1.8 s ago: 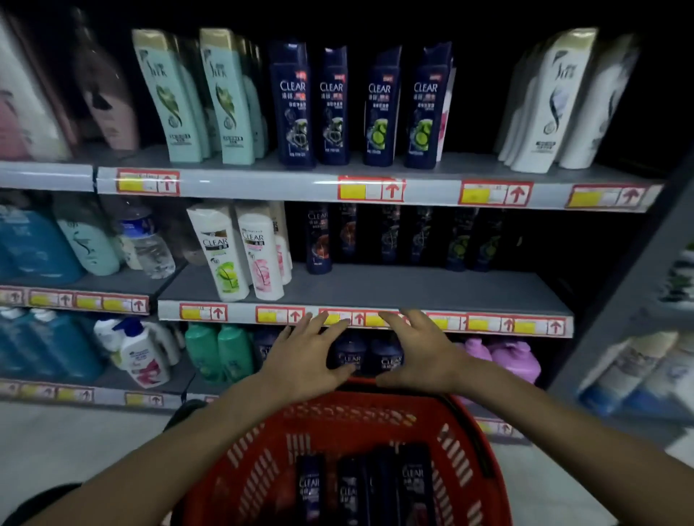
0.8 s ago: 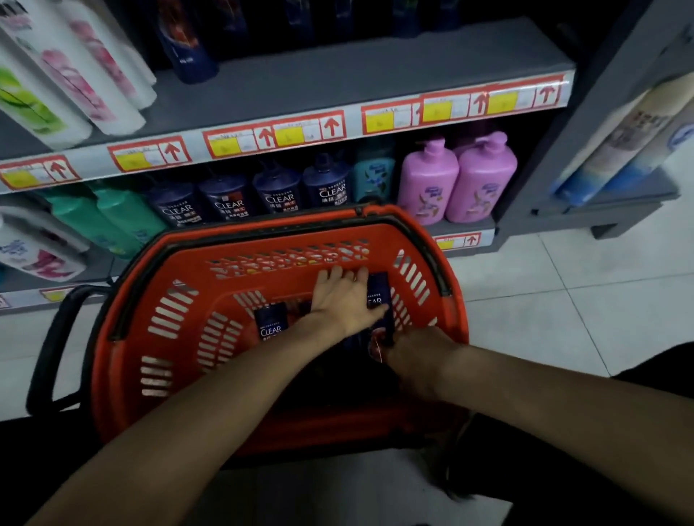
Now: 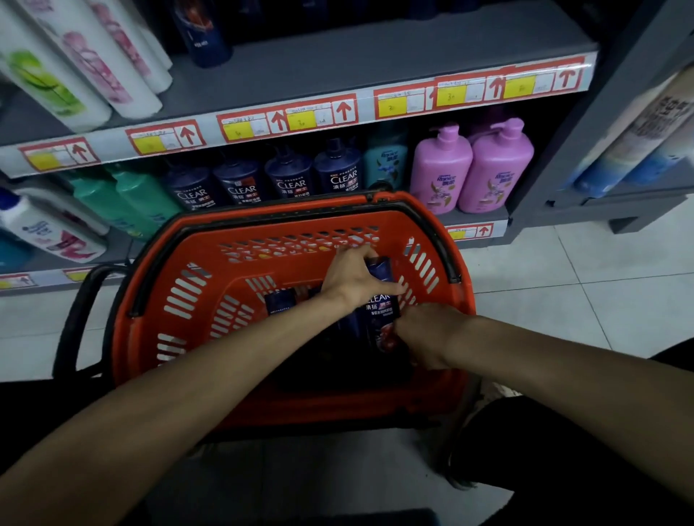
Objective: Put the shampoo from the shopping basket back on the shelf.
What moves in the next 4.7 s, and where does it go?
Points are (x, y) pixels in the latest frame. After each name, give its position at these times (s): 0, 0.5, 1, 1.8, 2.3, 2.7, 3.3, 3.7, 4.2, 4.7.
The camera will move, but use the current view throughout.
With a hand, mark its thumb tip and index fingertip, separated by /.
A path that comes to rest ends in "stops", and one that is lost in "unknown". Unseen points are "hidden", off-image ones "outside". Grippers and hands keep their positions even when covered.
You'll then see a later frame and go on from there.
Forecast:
navy Clear shampoo bottle with red graphic: (381, 314) (313, 237) (269, 211) (312, 193) (281, 167) (244, 156) (254, 37) outside outside (257, 3)
left hand: (405, 291)/(379, 263) (321, 196)/(284, 197) (266, 166)/(240, 176) (243, 143)/(260, 157) (255, 142)/(258, 133) (219, 127)/(230, 125) (207, 5)/outside (226, 19)/outside (238, 56)/outside (241, 73)/(213, 10)
right hand: (416, 348)/(403, 337) (327, 293)/(340, 242) (284, 261)/(295, 197) (305, 207)/(286, 199) (246, 194)/(257, 155) (229, 177)/(250, 121) (242, 107)/(244, 77) (237, 24)/outside (242, 19)/(257, 16) (252, 33)/(272, 5)

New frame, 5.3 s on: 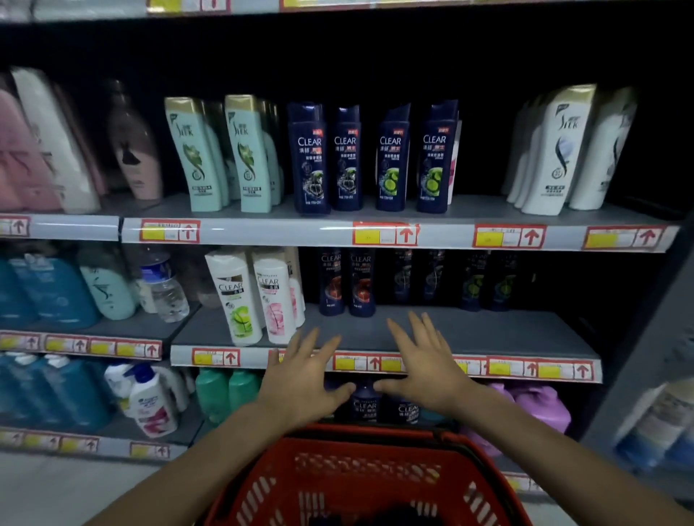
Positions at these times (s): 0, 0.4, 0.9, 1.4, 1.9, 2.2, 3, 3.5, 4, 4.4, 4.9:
navy Clear shampoo bottle with red graphic: outside outside outside outside outside (360, 503) (367, 446) (385, 462) (356, 430) (336, 379) (337, 333)
left hand: (355, 383)/(339, 329) (348, 494)/(340, 434) outside/(314, 510) outside (373, 523)/(324, 478) (370, 471)/(336, 445) (377, 421)/(370, 439) (355, 412)/(368, 441) (358, 405)/(362, 416) (331, 364)/(342, 367) (332, 325)/(342, 327)
right hand: (371, 379)/(391, 313) outside/(378, 455) outside outside outside outside/(352, 482) (361, 512)/(378, 467) (395, 476)/(388, 464) (342, 435)/(362, 425) (337, 428)/(356, 391) (327, 393)/(357, 365)

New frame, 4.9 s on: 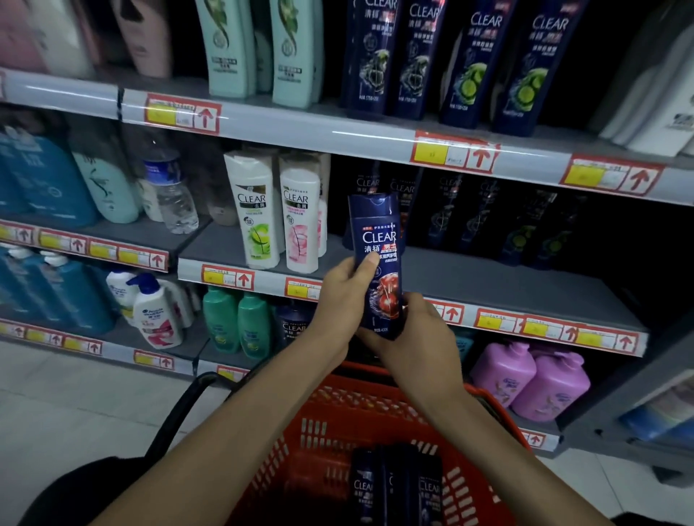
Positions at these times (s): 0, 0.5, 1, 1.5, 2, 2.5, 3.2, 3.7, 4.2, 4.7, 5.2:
navy Clear shampoo bottle with red graphic: (378, 266) (397, 234) (372, 218) (371, 219) (366, 222) stops
navy Clear shampoo bottle with silver graphic: (410, 485) (410, 485) (410, 485) (410, 485) (410, 485) (410, 485) (410, 485) (410, 485) (410, 485) (514, 520) (557, 513)
left hand: (374, 256)/(382, 260) (377, 265)/(380, 246) (362, 260)/(352, 233) (359, 262)/(350, 232) (369, 272)/(354, 239) (397, 380)/(379, 317) (280, 501)/(296, 443) (308, 490)/(313, 439) (366, 488)/(355, 465) (378, 486)/(363, 475) (435, 475)/(423, 462)
right hand: (357, 330)/(392, 305) (366, 275)/(394, 264) (355, 254)/(379, 239) (353, 258)/(381, 238) (384, 296)/(423, 261) (426, 426)/(454, 328) outside/(452, 505) outside/(498, 521) outside outside (498, 487)/(517, 462)

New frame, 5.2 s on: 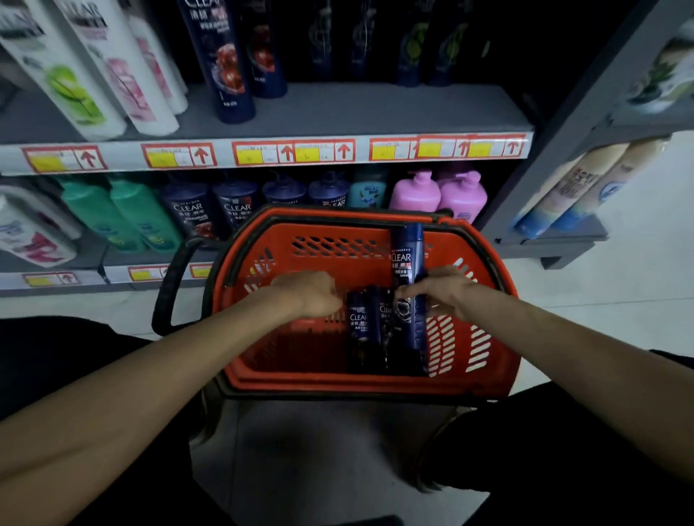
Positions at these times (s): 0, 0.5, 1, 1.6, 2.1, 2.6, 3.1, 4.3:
navy Clear shampoo bottle with silver graphic: (408, 291) (397, 199) (430, 173) (422, 148) (401, 109) (354, 81) (338, 36) (316, 17)
left hand: (338, 301)/(333, 295) (379, 220)/(393, 235) (384, 201)/(415, 235) (399, 215)/(353, 205) (370, 152)/(377, 171) (342, 121)/(357, 138) (337, 81)/(333, 80) (328, 68)/(300, 51)
right hand: (395, 296)/(416, 275) (379, 218)/(385, 210) (396, 205)/(384, 208) (411, 222)/(379, 197) (370, 214)/(369, 172) (325, 189)/(345, 178) (326, 132)/(335, 128) (320, 75)/(337, 65)

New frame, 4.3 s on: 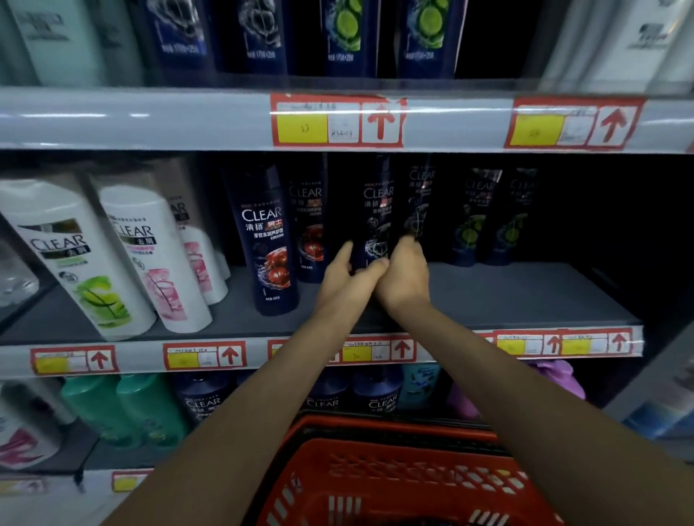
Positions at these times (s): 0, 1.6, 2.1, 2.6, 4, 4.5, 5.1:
navy Clear shampoo bottle with silver graphic: hidden outside outside outside outside (484, 475) (451, 369)
left hand: (384, 262)/(352, 241) outside outside outside (443, 433)/(414, 450) (513, 461)/(477, 440) (484, 353)/(478, 363)
right hand: (372, 262)/(390, 252) outside unknown

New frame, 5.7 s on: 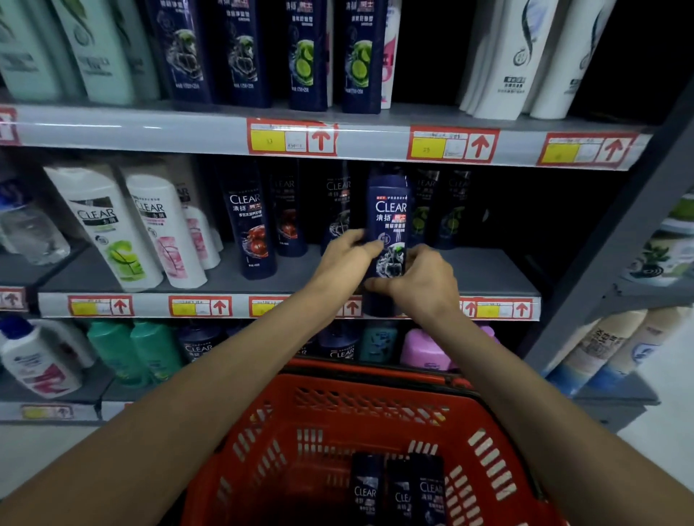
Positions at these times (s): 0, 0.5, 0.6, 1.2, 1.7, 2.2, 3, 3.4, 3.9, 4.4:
navy Clear shampoo bottle with silver graphic: (386, 239) (387, 210) (384, 209) (381, 209) (375, 222) stops
navy Clear shampoo bottle with silver graphic: (430, 493) (430, 493) (430, 493) (430, 493) (430, 493) (430, 493) (430, 520) (421, 501) (389, 416) (343, 372)
left hand: (382, 239)/(382, 232) (374, 246)/(364, 220) (374, 245)/(361, 220) (377, 248)/(357, 225) (380, 306)/(365, 252) (409, 477)/(394, 419) (457, 505)/(427, 492) (436, 486)/(410, 478) (416, 416)/(395, 386) (374, 356)/(356, 362)
right hand: (361, 279)/(399, 262) (372, 241)/(396, 232) (372, 236)/(392, 231) (375, 249)/(392, 238) (389, 329)/(425, 258) outside/(439, 455) outside outside/(472, 517) (403, 489)/(406, 429) (344, 444)/(366, 388)

